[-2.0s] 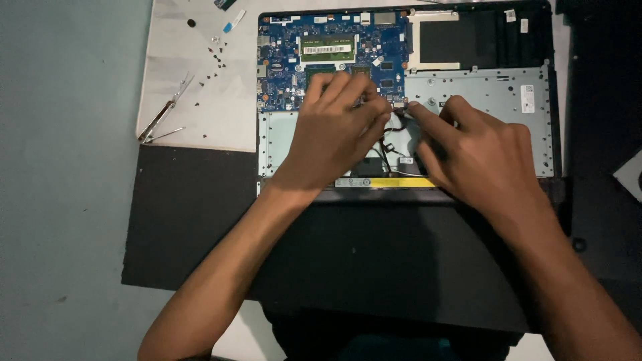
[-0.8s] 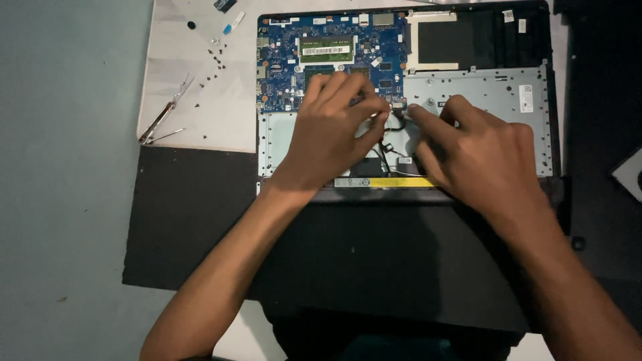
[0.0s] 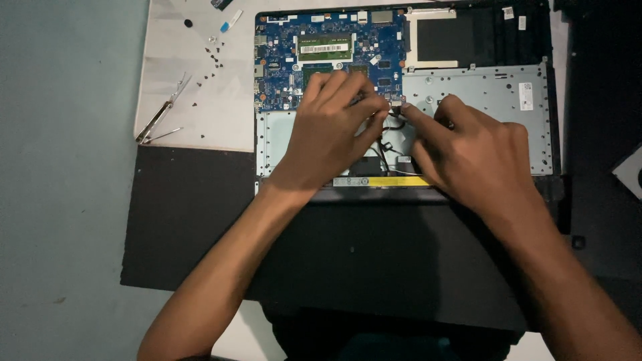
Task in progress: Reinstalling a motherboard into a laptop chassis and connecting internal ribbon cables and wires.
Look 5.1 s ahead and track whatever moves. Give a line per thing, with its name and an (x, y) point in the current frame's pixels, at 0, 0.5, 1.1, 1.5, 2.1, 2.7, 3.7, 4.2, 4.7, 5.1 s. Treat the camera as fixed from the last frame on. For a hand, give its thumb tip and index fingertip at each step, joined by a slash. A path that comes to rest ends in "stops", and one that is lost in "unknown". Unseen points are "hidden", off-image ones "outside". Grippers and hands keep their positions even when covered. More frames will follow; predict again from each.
blue-handled screwdriver: hidden hidden hidden hidden hidden hidden (440, 110) (450, 99) (441, 93) (441, 93)
right hand: (416, 149)/(411, 105) (416, 150)/(413, 100) (417, 143)/(413, 107) (414, 144)/(408, 106) (420, 129)/(403, 102) (430, 128)/(406, 97) (435, 128)/(421, 93) (446, 114)/(449, 76) (396, 128)/(404, 116) (389, 131)/(396, 120)

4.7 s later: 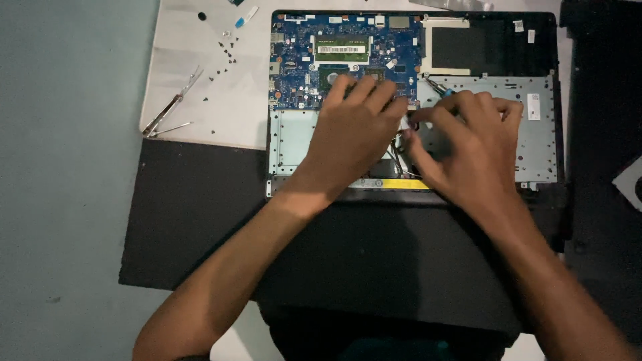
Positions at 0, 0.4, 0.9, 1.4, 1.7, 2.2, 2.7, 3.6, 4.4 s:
black display cable with connector: (414, 123) (408, 123) (403, 125) (404, 121) (404, 121) (404, 121) (408, 119) (411, 116) (409, 110)
left hand: (393, 112)/(397, 103) (394, 110)/(396, 102) (393, 106)/(394, 100) (394, 109)/(396, 98) (394, 108)/(395, 97) (393, 109)/(396, 98) (399, 113)/(401, 102) (407, 104)/(396, 102) (404, 98)/(396, 95)
right hand: (410, 131)/(418, 120) (402, 134)/(410, 123) (410, 126)/(415, 131) (411, 126)/(417, 133) (412, 126)/(419, 132) (408, 124)/(419, 133) (409, 124)/(419, 128) (410, 126)/(415, 127) (409, 113)/(411, 105)

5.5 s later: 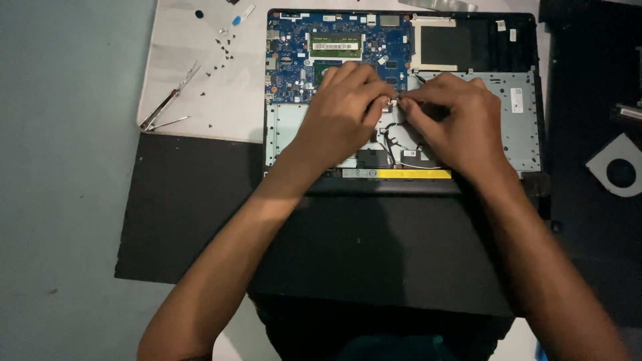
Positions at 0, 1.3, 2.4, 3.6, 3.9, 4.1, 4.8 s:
left hand: (386, 100)/(391, 95) (390, 117)/(392, 108) (386, 112)/(386, 102) (383, 106)/(388, 94) (388, 112)/(388, 109) (388, 110)/(384, 110) (389, 109)/(386, 99)
right hand: (403, 105)/(403, 97) (406, 110)/(400, 104) (389, 128)/(393, 124) (397, 120)/(403, 120) (396, 119)/(400, 112) (396, 115)/(403, 112) (400, 111)/(410, 108)

